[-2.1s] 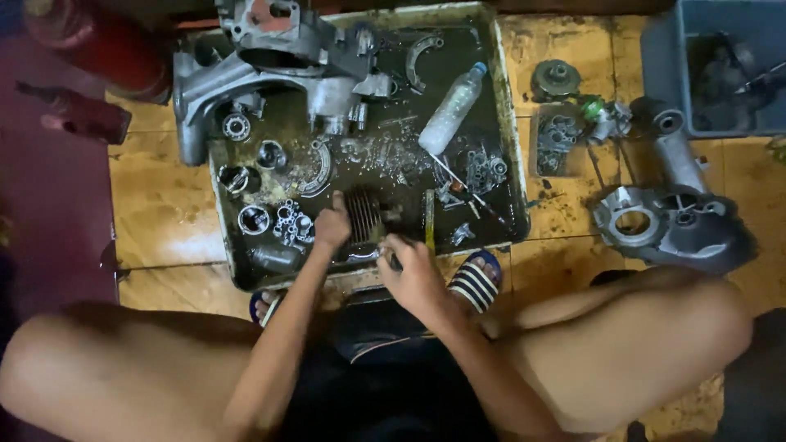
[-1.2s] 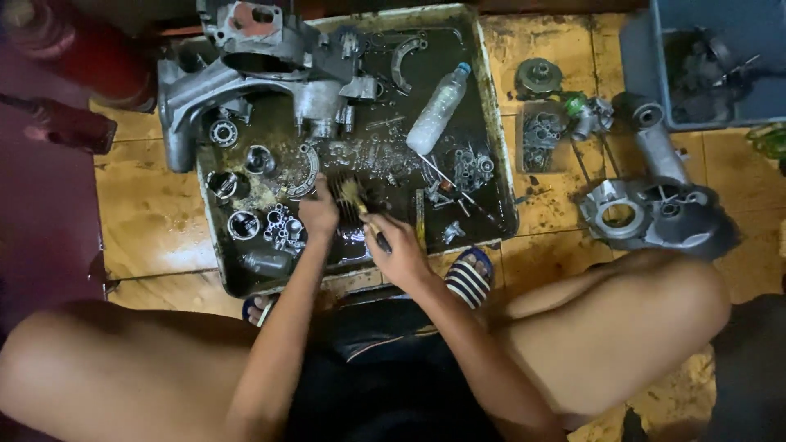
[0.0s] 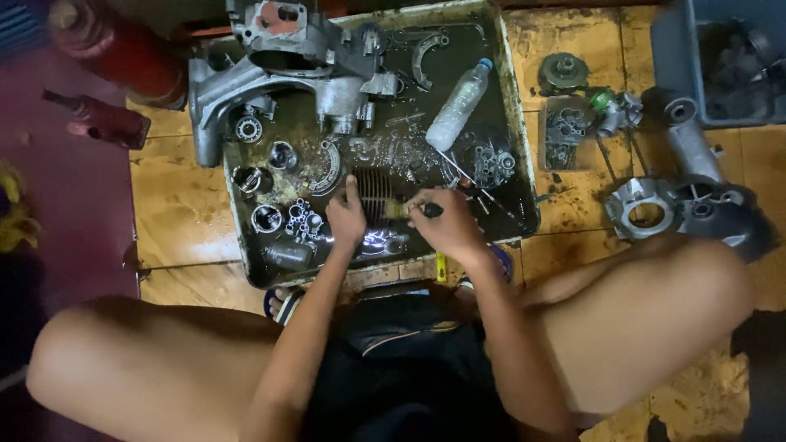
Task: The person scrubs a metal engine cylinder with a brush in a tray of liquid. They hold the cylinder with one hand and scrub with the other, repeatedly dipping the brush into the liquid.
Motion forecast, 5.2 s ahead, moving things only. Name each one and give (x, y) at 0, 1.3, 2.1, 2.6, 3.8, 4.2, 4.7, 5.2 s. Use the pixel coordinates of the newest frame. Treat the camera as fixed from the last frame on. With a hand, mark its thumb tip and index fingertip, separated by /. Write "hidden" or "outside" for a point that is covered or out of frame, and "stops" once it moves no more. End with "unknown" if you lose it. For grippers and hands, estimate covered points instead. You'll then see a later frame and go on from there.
black-handled cleaning brush: (410, 210) (388, 256) (370, 251) (367, 248) (382, 244) (386, 234) (385, 244) (370, 258)
left hand: (357, 178)/(366, 195) (360, 192)/(354, 200) (360, 189)/(344, 198) (354, 190)/(338, 196) (364, 188)/(352, 201) (365, 187)/(350, 199) stops
right hand: (410, 216)/(405, 213) (378, 264)/(380, 251) (368, 263)/(364, 255) (370, 259)/(363, 255) (377, 258)/(378, 250) (379, 251)/(376, 243) (379, 252)/(378, 248) (366, 270)/(364, 263)

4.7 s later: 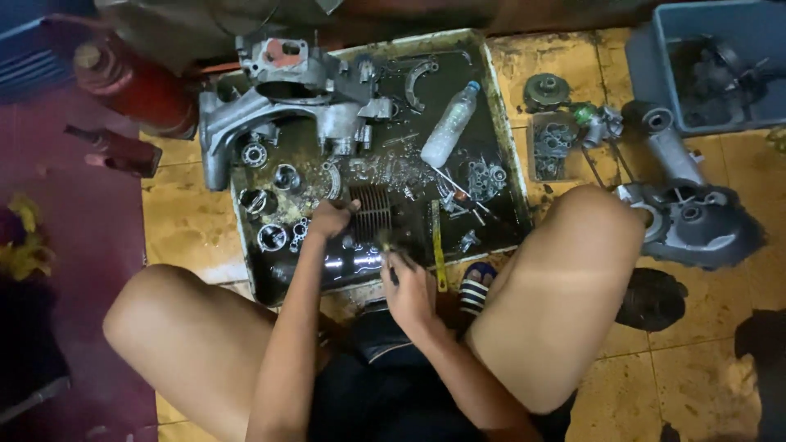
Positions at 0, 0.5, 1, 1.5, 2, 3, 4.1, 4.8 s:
dark finned metal engine cylinder: (371, 211) (371, 212) (372, 212) (376, 209) (371, 211) (351, 207) (350, 212) (356, 214)
black-handled cleaning brush: (388, 254) (374, 269) (371, 250) (382, 268) (381, 253) (384, 235) (405, 228) (406, 230)
left hand: (365, 202)/(354, 213) (367, 204)/(356, 210) (364, 204)/(354, 212) (359, 196)/(350, 207) (355, 189)/(357, 208) (333, 200)/(333, 197) (326, 197)/(328, 209) (341, 193)/(337, 205)
right hand: (383, 262)/(381, 259) (370, 281)/(368, 274) (371, 264)/(367, 258) (379, 276)/(378, 272) (381, 264)/(376, 262) (381, 249)/(379, 243) (401, 237)/(397, 228) (406, 236)/(401, 230)

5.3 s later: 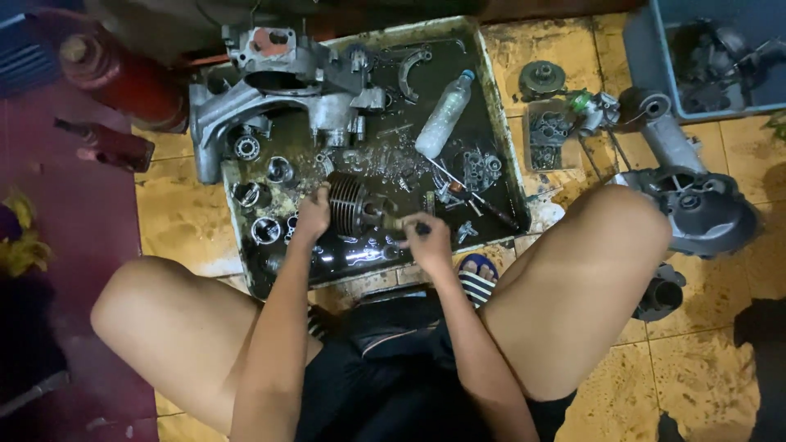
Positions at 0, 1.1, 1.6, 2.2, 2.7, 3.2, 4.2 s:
black-handled cleaning brush: (403, 225) (401, 216) (402, 206) (387, 225) (382, 229) stops
left hand: (329, 183)/(327, 196) (347, 175)/(348, 196) (345, 176)/(340, 193) (324, 176)/(332, 190) (318, 181)/(324, 197) (319, 180)/(326, 194) (328, 197)/(325, 192)
right hand: (402, 232)/(397, 225) (401, 226)/(395, 223) (408, 213)/(399, 203) (384, 238)/(378, 233) stops

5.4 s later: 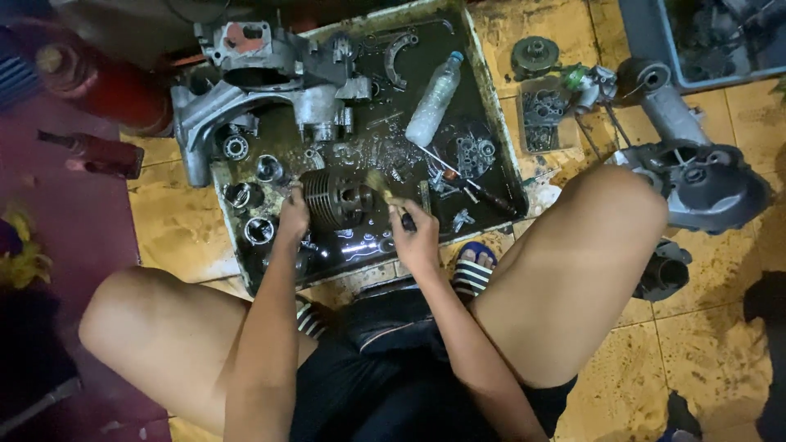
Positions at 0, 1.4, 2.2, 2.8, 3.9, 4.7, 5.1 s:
left hand: (300, 186)/(308, 198) (318, 181)/(320, 187) (307, 188)/(304, 199) (319, 187)/(317, 201) (318, 188)/(317, 202) (315, 189)/(316, 203) (309, 192)/(303, 205)

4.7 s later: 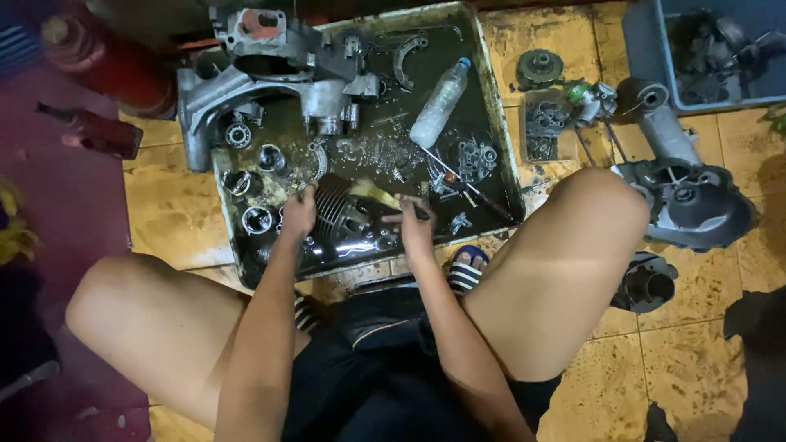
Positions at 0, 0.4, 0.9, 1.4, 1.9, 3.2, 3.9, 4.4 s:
dark finned metal engine cylinder: (339, 210) (339, 209) (345, 209) (345, 206) (359, 206) (342, 191) (350, 182) (353, 187)
black-handled cleaning brush: (392, 200) (393, 203) (384, 198) (390, 205) (388, 190) (392, 235) (377, 214) (370, 200)
left hand: (319, 185)/(318, 200) (312, 187)/(305, 201) (332, 191)/(329, 208) (324, 185)/(322, 203) (342, 170)/(343, 194) (325, 162)/(321, 186) (332, 160)/(327, 180) (336, 163)/(329, 180)
right hand: (401, 204)/(395, 199) (402, 206)/(397, 203) (406, 192)/(391, 196) (399, 199)/(390, 209) (398, 190)/(385, 192) (391, 234)/(394, 231) (372, 222)/(371, 216) (367, 210)/(366, 211)

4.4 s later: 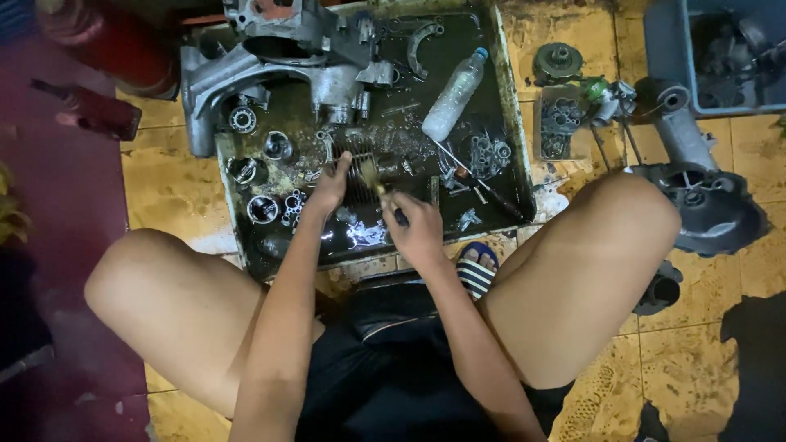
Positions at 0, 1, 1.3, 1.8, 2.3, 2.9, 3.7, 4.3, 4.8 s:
black-handled cleaning brush: (384, 195) (382, 213) (373, 227) (374, 234) (374, 199) (378, 198) (373, 219) stops
right hand: (381, 206)/(380, 206) (382, 215)/(381, 219) (374, 236)/(378, 243) (371, 239)/(375, 243) (375, 214)/(372, 210) (377, 217)/(377, 210) (367, 235)/(365, 227) stops

